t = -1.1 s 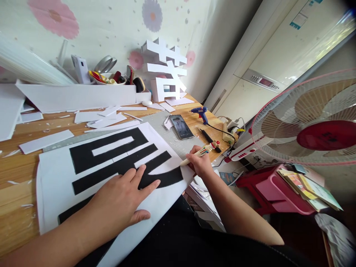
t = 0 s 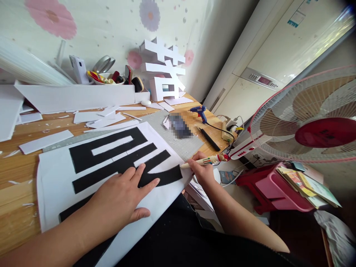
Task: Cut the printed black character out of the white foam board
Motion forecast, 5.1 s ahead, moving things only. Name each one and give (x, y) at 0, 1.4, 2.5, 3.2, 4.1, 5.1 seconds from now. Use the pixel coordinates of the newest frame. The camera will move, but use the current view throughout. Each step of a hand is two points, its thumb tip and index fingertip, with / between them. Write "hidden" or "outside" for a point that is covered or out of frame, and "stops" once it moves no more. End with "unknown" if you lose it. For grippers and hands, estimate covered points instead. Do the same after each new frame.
cream multicolor ballpoint pen: (204, 162) (186, 174) (184, 175) (190, 172) (176, 177) (200, 168)
left hand: (144, 207)/(157, 181) (130, 182)/(145, 178) (126, 184)/(151, 187) (124, 183)/(150, 183) (127, 183)/(151, 185) (117, 184)/(151, 187)
right hand: (188, 160)/(195, 166) (166, 174)/(174, 177) (165, 178)/(175, 180) (171, 175)/(180, 177) (156, 183)/(168, 184) (183, 171)/(192, 173)

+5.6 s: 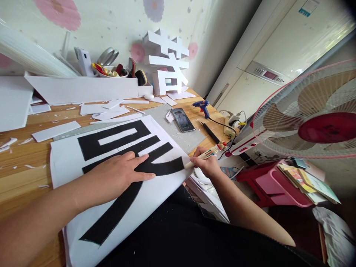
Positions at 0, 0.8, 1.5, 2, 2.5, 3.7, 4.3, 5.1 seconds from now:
cream multicolor ballpoint pen: (204, 156) (174, 177) (173, 186) (169, 199) (169, 211) (148, 231) (152, 229) (168, 201)
left hand: (123, 172)/(154, 176) (135, 187)/(150, 170) (134, 188)/(150, 170) (134, 188)/(150, 171) (134, 191)/(150, 171) (119, 217)/(153, 176) stops
right hand: (190, 158)/(196, 161) (153, 180)/(160, 179) (151, 189)/(159, 188) (147, 200)/(155, 198) (145, 210)/(152, 209) (116, 257)/(126, 245) (124, 241)/(132, 238) (145, 205)/(153, 206)

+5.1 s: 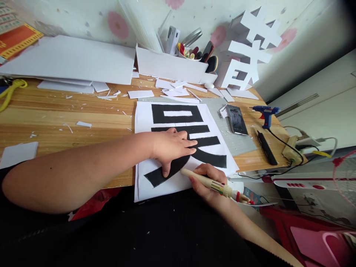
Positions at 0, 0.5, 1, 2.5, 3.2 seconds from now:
cream multicolor ballpoint pen: (212, 185) (212, 179) (180, 183) (183, 177) (179, 187)
left hand: (165, 176)/(195, 154) (166, 174)/(195, 157) (177, 161)/(196, 157) (177, 157)/(195, 156) (176, 161)/(194, 154)
right hand: (191, 177)/(196, 181) (188, 178)/(194, 178) (155, 186)/(159, 183) (159, 179)/(165, 180) (154, 186)/(158, 182)

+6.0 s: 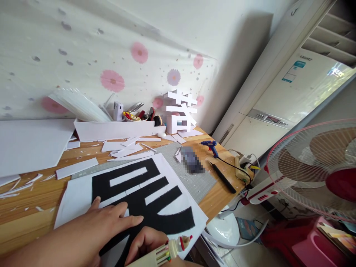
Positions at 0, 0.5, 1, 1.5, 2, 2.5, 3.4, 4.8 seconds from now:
cream multicolor ballpoint pen: (159, 257) outside outside outside outside outside (168, 245) outside

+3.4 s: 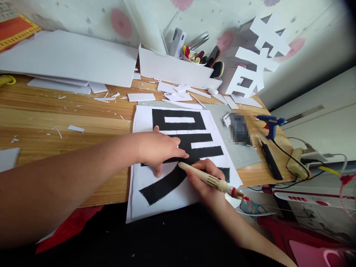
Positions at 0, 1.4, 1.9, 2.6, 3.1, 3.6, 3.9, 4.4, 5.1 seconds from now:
cream multicolor ballpoint pen: (210, 180) (175, 182) (170, 186) (191, 185) (208, 183) (214, 171) (179, 153) (170, 159) (174, 160)
left hand: (157, 173)/(187, 157) (142, 156)/(170, 145) (140, 163)/(171, 146) (138, 163)/(170, 145) (138, 162)/(169, 145) (139, 159)/(168, 145) (140, 162)/(165, 145) (137, 161)/(165, 148) (137, 154)/(165, 146)
right hand: (187, 171)/(192, 174) (147, 181)/(156, 177) (146, 182)/(153, 181) (167, 176)/(173, 178) (185, 171)/(190, 176) (189, 165)/(195, 170) (153, 157)/(166, 157) (146, 159)/(155, 159) (148, 162)/(158, 165)

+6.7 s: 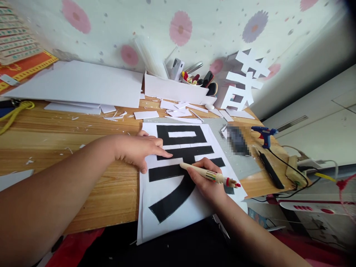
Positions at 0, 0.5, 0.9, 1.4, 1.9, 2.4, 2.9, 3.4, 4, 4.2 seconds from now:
cream multicolor ballpoint pen: (207, 174) (214, 166) (211, 163) (212, 165) (194, 159) (183, 156) (195, 155) (205, 153) stops
left hand: (144, 170)/(172, 158) (144, 170)/(172, 158) (145, 170)/(172, 158) (148, 166)/(170, 157) (148, 162)/(167, 147) stops
right hand: (187, 169)/(193, 173) (194, 161)/(200, 167) (192, 158)/(198, 164) (193, 162)/(201, 168) (174, 158)/(183, 161) (164, 159)/(173, 161) (177, 156)/(185, 159) (188, 154)/(195, 157) (191, 153)/(198, 156) (191, 152)/(198, 155)

